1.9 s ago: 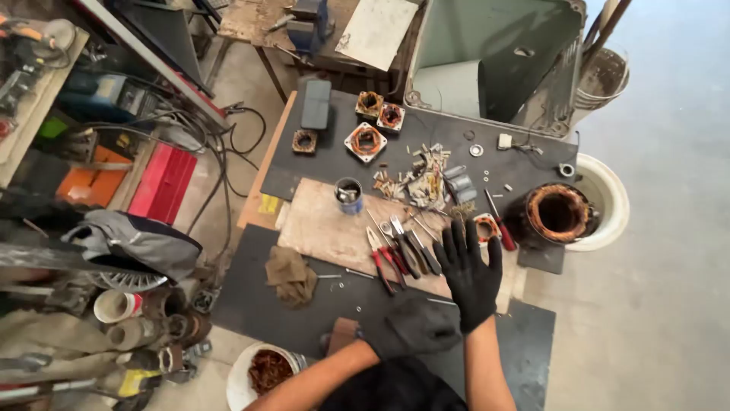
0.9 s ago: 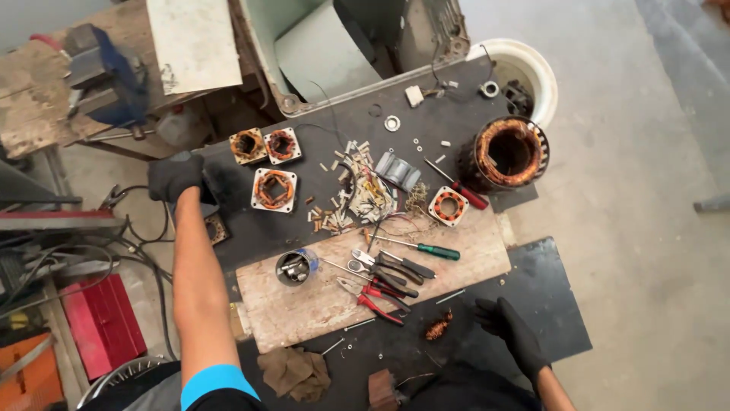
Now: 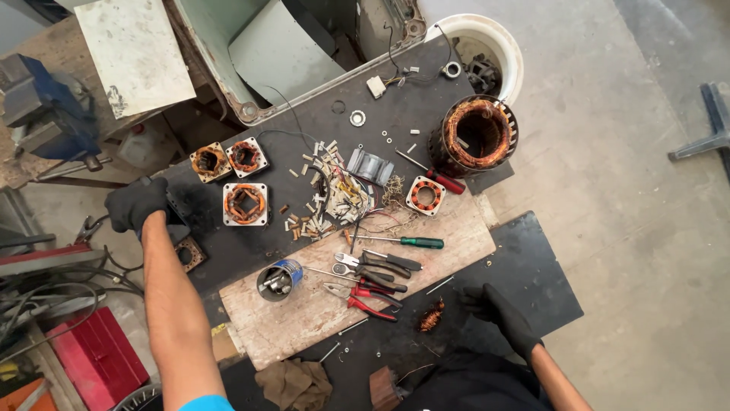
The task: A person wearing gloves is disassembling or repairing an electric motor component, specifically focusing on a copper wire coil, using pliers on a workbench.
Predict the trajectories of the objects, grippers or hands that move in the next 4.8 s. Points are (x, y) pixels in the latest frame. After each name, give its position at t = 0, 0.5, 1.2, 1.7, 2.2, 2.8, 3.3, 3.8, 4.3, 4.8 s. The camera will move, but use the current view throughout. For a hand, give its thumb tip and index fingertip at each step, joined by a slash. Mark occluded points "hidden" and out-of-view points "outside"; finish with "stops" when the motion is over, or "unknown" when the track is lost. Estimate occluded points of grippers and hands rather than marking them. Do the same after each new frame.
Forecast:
copper wire bundle: (431, 317) (431, 317) (431, 317) (431, 317) (431, 317) (431, 317) (437, 327) (580, 393) (670, 378) (678, 354)
gray smartphone: (167, 208) (168, 206) (166, 207) (168, 208) (145, 205) (157, 211) stops
left hand: (162, 179)/(138, 199) (163, 177)/(121, 198) (162, 178)/(137, 198) (162, 179)/(128, 191) (145, 196)/(106, 200) (274, 294)/(243, 297) (454, 354)/(427, 328) (567, 384)/(565, 365) outside/(715, 406) (721, 403)/outside
right hand: (487, 286)/(461, 291) (487, 289)/(462, 293) (483, 294)/(474, 288) (483, 291)/(462, 296) (471, 295)/(457, 301) (449, 304)/(455, 282) (440, 336)/(429, 312) (592, 407)/(572, 404) (700, 372)/(679, 377) (720, 356)/(701, 349)

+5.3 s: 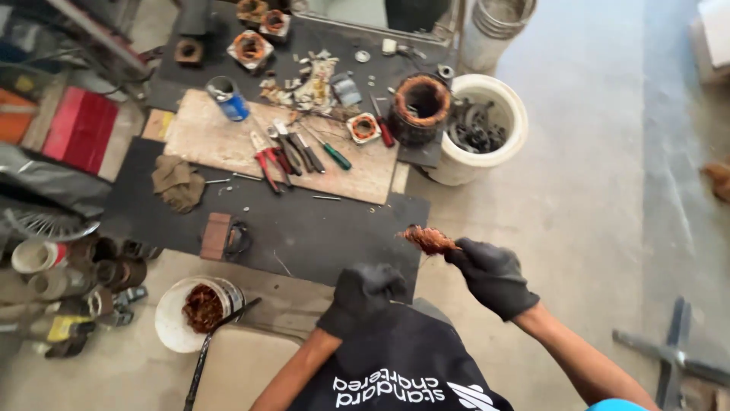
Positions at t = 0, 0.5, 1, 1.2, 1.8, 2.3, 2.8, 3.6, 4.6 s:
copper wire bundle: (429, 240) (400, 273) (358, 293) (321, 213) (292, 218) (284, 212) (276, 219) (262, 207) (262, 207)
left hand: (401, 285)/(399, 283) (391, 277)/(385, 282) (329, 268)/(336, 278) (292, 253)/(299, 258) (258, 227)/(260, 234) (267, 229)/(270, 230) (237, 205)/(242, 191) (191, 214)/(202, 220) (206, 239)/(213, 239)
right hand: (440, 294)/(430, 287) (425, 258)/(412, 245) (381, 280)/(385, 287) (350, 236)/(347, 241) (304, 232)/(312, 231) (295, 225)/(299, 238) (295, 228)/(295, 237) (256, 225)/(262, 213) (209, 228)/(227, 227)

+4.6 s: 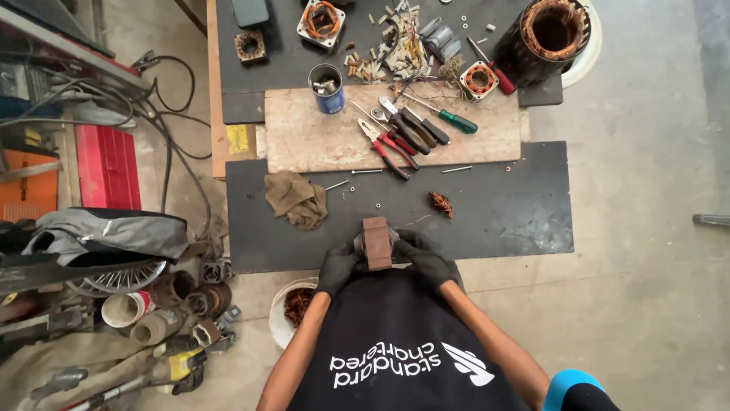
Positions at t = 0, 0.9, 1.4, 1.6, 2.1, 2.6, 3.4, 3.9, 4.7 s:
left hand: (363, 251)/(364, 248) (355, 237)/(351, 241) (361, 253)/(360, 248) (360, 245)/(359, 239) (356, 239)/(353, 240) (361, 257)/(363, 249) (359, 235)/(357, 232) (358, 246)/(360, 243) (352, 237)/(352, 233)
right hand: (390, 240)/(395, 234) (383, 240)/(382, 234) (397, 237)/(398, 228) (400, 235)/(401, 231) (386, 234)/(389, 229) (401, 238)/(403, 235) (385, 236)/(386, 229) (408, 239)/(406, 235) (387, 231)/(390, 228)

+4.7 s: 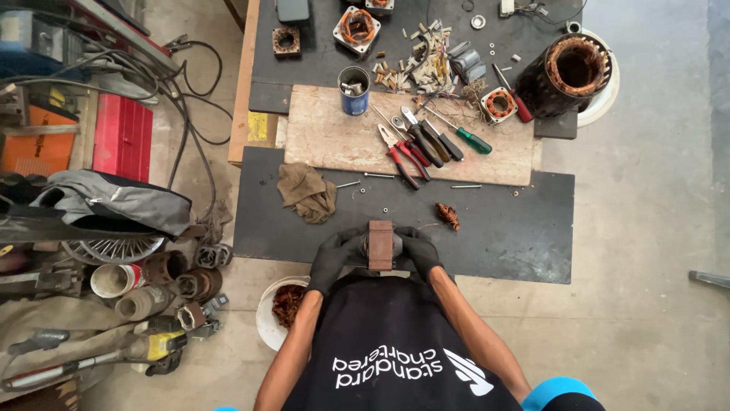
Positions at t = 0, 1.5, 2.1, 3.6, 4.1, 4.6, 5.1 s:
left hand: (356, 234)/(356, 231) (361, 234)/(358, 229) (362, 254)/(363, 252) (361, 249)/(359, 244) (360, 252)/(359, 247) (367, 233)/(365, 230) (358, 237)/(352, 247)
right hand: (390, 234)/(393, 232) (388, 238)/(389, 232) (401, 249)/(403, 245) (405, 247)/(407, 241) (404, 239)/(406, 234) (395, 231)/(401, 229) (406, 229)/(399, 228)

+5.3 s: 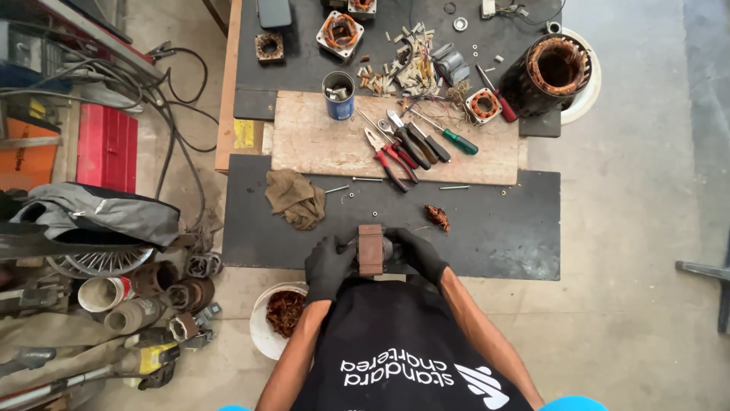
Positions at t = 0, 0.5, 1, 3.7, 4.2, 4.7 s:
rusty brown motor stator: (371, 249) (371, 249) (368, 248) (389, 251) stops
left hand: (351, 241)/(342, 256) (350, 234)/(350, 239) (345, 245)/(345, 239) outside (485, 263)/(478, 250) outside/(629, 17)
right hand: (395, 230)/(385, 233) (403, 225)/(389, 227) (425, 215)/(448, 197) unknown

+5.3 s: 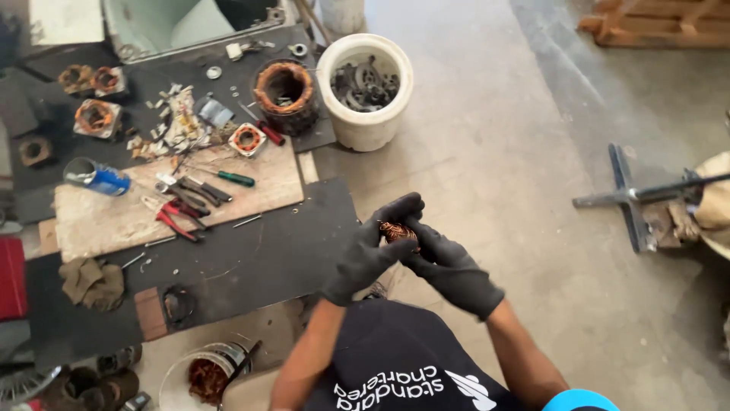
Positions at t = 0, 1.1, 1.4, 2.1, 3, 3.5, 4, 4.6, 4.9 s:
copper wire bundle: (398, 234) (325, 257) (386, 241) (502, 373) outside (550, 397) outside (387, 356) (374, 351)
left hand: (396, 230)/(395, 200) (292, 277)/(298, 272) (383, 299)/(393, 297) (453, 369)/(459, 361) outside outside outside outside (360, 388)/(356, 388)
right hand: (393, 259)/(392, 213) (344, 265)/(356, 274) (414, 246)/(416, 251) (554, 371)/(545, 373) outside (592, 409)/(584, 401) outside (413, 362)/(407, 348) (407, 339)/(401, 345)

